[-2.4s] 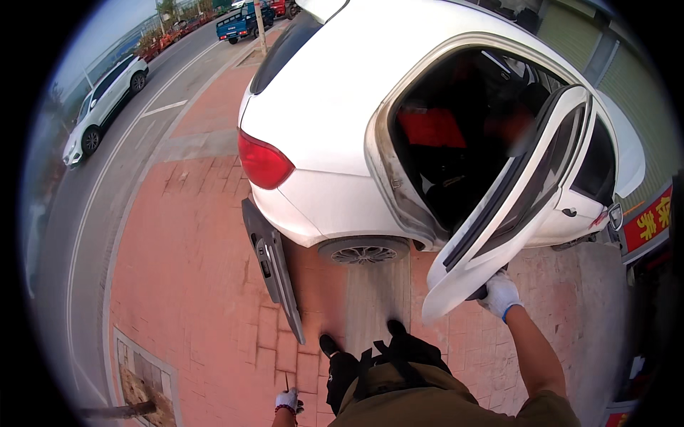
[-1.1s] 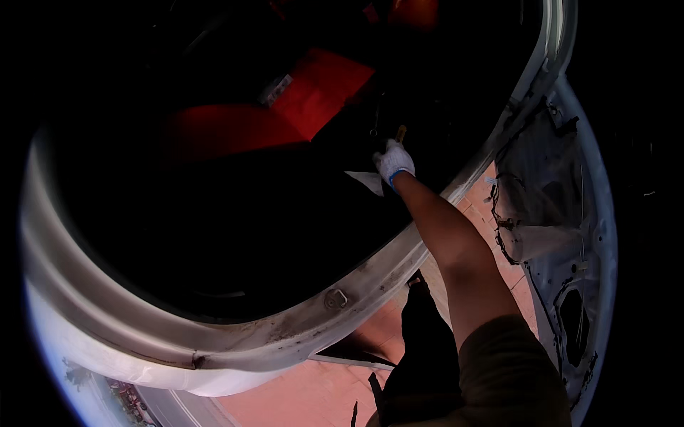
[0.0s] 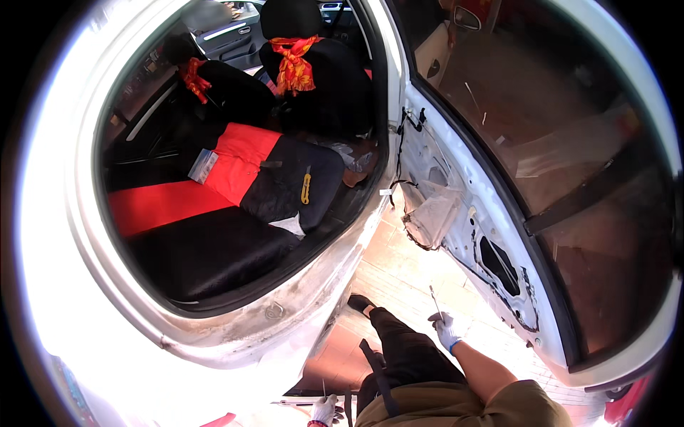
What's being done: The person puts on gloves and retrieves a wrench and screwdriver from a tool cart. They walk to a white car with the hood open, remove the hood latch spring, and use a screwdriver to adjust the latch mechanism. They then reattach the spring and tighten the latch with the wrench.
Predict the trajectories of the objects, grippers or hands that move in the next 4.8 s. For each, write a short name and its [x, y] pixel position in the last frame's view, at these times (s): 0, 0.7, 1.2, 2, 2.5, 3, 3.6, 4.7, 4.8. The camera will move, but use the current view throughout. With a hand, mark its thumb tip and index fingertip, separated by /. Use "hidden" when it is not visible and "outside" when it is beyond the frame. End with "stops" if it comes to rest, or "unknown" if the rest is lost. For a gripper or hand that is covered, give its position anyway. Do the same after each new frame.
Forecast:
white rear car door: [518, 213] [398, 193] [403, 193] [424, 124] [424, 124] [424, 124] hidden hidden hidden
silver combination wrench: [436, 304] [539, 356] [581, 286] [582, 160] [570, 109] [538, 83] [479, 12] outside outside
yellow-handled screwdriver: [307, 404] hidden hidden [528, 152] [506, 164] [482, 49] [478, 17] outside outside
left hand: [334, 396]/[336, 402] [427, 355]/[419, 361] [499, 309]/[492, 315] [534, 154]/[526, 155] [509, 162]/[505, 166] [488, 51]/[485, 53] [481, 16]/[481, 18] outside outside
right hand: [440, 321]/[430, 320] [525, 369]/[523, 365] [572, 298]/[566, 302] [563, 253]/[562, 257] [568, 117]/[566, 119] [539, 90]/[537, 92] [485, 18]/[484, 21] outside outside

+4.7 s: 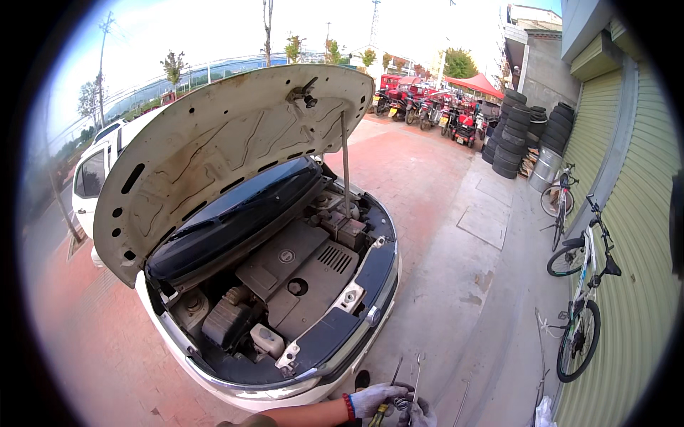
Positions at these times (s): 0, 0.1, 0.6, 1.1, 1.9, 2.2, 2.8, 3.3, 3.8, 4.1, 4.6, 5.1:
silver combination wrench: [417, 382] [441, 356] [383, 220] [264, 137] [263, 134] [265, 135] [266, 131] [278, 123] [357, 173] [357, 177] [364, 197] [363, 215]
yellow-handled screwdriver: [387, 394] [404, 370] [329, 237] [248, 64] [230, 83] [236, 85] [227, 84] [223, 63] [255, 71] [298, 131] [285, 121] [277, 125]
metal coil spring: [309, 99] [309, 99] [309, 99] [309, 99] [309, 99] [309, 99] [309, 99] [309, 99] [309, 99] [309, 99] [299, 103] [293, 108]
left hand: [404, 393]/[411, 394] [413, 368]/[421, 368] [342, 228]/[342, 225] [273, 72]/[253, 54] [251, 86]/[235, 71] [254, 88]/[242, 71] [248, 86]/[233, 72] [241, 78]/[232, 75] [276, 78]/[260, 66] [311, 121]/[296, 127] [295, 111]/[282, 117] [293, 112]/[281, 125]
right hand: [416, 403]/[412, 398] [433, 377]/[431, 371] [393, 228]/[387, 237] [283, 140]/[272, 144] [274, 134]/[275, 151] [271, 138]/[273, 152] [286, 124]/[280, 152] [305, 124]/[304, 141] [368, 171]/[374, 181] [365, 186]/[371, 192] [371, 202]/[375, 208] [371, 220]/[376, 224]

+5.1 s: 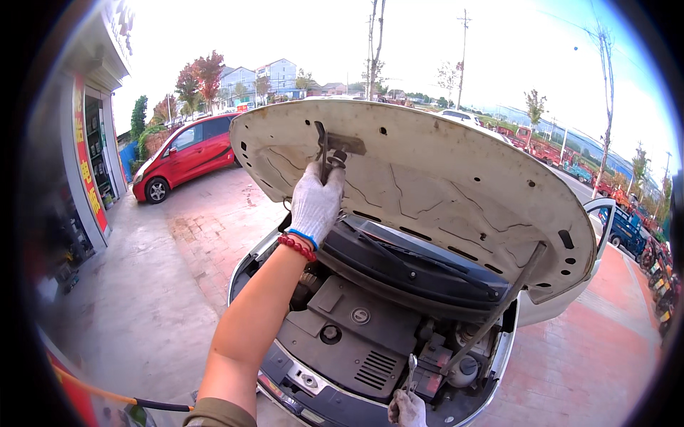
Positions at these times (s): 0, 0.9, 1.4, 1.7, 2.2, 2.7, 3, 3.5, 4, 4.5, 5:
silver combination wrench: [410, 378] [346, 396] [367, 405] outside outside [412, 414] [389, 418] [370, 416] stops
yellow-handled screwdriver: [324, 171] [284, 383] [349, 404] [365, 421] [382, 420] [394, 399] [372, 406] [364, 411] stops
metal coil spring: [338, 159] [290, 385] [339, 426] outside outside outside outside outside outside outside hidden
left hand: [338, 165]/[334, 174] [300, 377]/[302, 379] [352, 406]/[350, 408] [373, 423]/[368, 422] [389, 425]/[388, 423] [408, 397]/[410, 396] [376, 409]/[379, 405] [363, 419]/[370, 406] [340, 371]/[343, 358] [295, 282]/[303, 258] [350, 177]/[337, 148]
right hand: [401, 390]/[396, 399] [340, 407]/[349, 416] [345, 412]/[348, 414] outside outside [394, 416]/[388, 425] [371, 420]/outside outside [425, 362]/[416, 358] [368, 144]/[351, 150] [367, 144]/[354, 144]

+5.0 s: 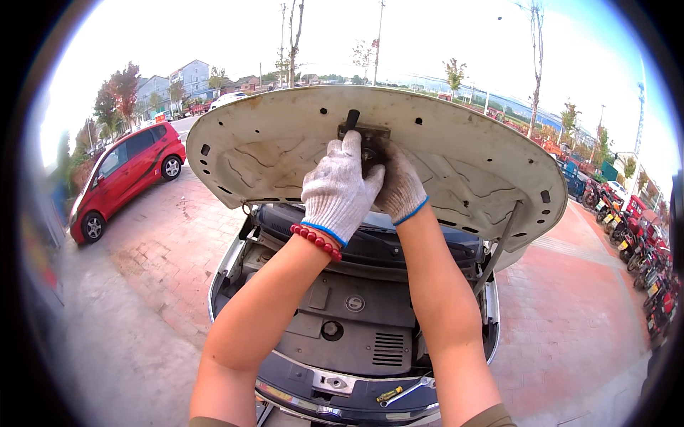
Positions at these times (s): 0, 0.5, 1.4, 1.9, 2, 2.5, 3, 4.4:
metal hood latch striker bolt with collar: [367, 156] [344, 163] [338, 159] [347, 157] [355, 159] [360, 158] [360, 158] [383, 158]
left hand: [371, 169]/[350, 140] [356, 155]/[348, 174] [357, 246]/[347, 232] [295, 383]/[288, 376] [283, 397]/[276, 394] outside outside [279, 388]/[281, 388]
right hand: [373, 134]/[357, 135] [358, 138]/[343, 140] [366, 138]/[344, 143] [375, 133]/[351, 145] [374, 141]/[355, 155] [378, 137]/[360, 151] [369, 164]/[344, 169] [379, 137]/[367, 139]

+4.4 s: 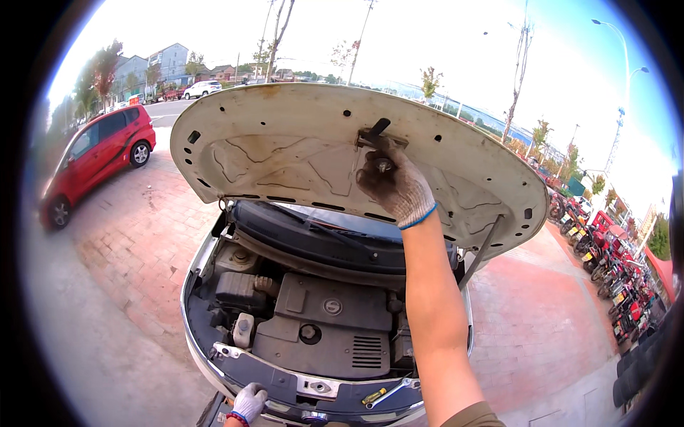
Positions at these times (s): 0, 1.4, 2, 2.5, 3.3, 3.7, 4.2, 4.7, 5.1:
metal hood latch striker bolt with collar: [383, 165] [365, 168] [375, 168] [371, 169] [374, 170] [374, 169] [370, 171] stops
left hand: [264, 395]/[265, 393] [370, 179]/[356, 145] [376, 180]/[361, 141] [374, 183]/[360, 146] [375, 186]/[360, 152] [376, 182]/[364, 153] [377, 176]/[364, 158] [375, 174]/[360, 167] [372, 180]/[355, 170]
right hand: [389, 146]/[376, 147] [377, 144]/[356, 152] [385, 144]/[364, 149] [390, 142]/[363, 146] [389, 142]/[368, 149] [386, 147]/[363, 150] [381, 145]/[360, 153] [373, 145]/[355, 155] [371, 147]/[353, 156]

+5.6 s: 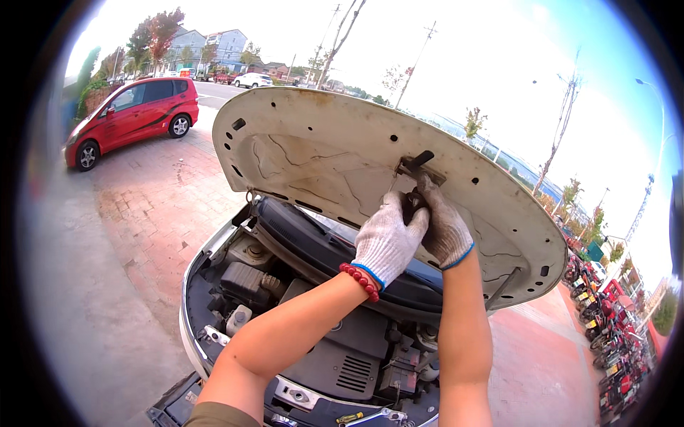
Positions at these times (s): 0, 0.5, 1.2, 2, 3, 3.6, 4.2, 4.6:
metal hood latch striker bolt with collar: [414, 202] [413, 195] [422, 198] [420, 207] [419, 199] [358, 358] [355, 423] [376, 418]
left hand: [420, 206]/[403, 207] [418, 202]/[408, 203] [420, 203]/[435, 214] [424, 205]/[435, 218] [425, 205]/[430, 226] [351, 362]/[357, 362] outside/[349, 423] [377, 420]/[374, 421]
right hand: [424, 185]/[411, 186] [426, 173]/[407, 184] [443, 184]/[417, 195] [433, 182]/[423, 200] [434, 181]/[417, 187] [366, 356]/[361, 350] [386, 418]/[383, 415] [400, 425]/[406, 423]

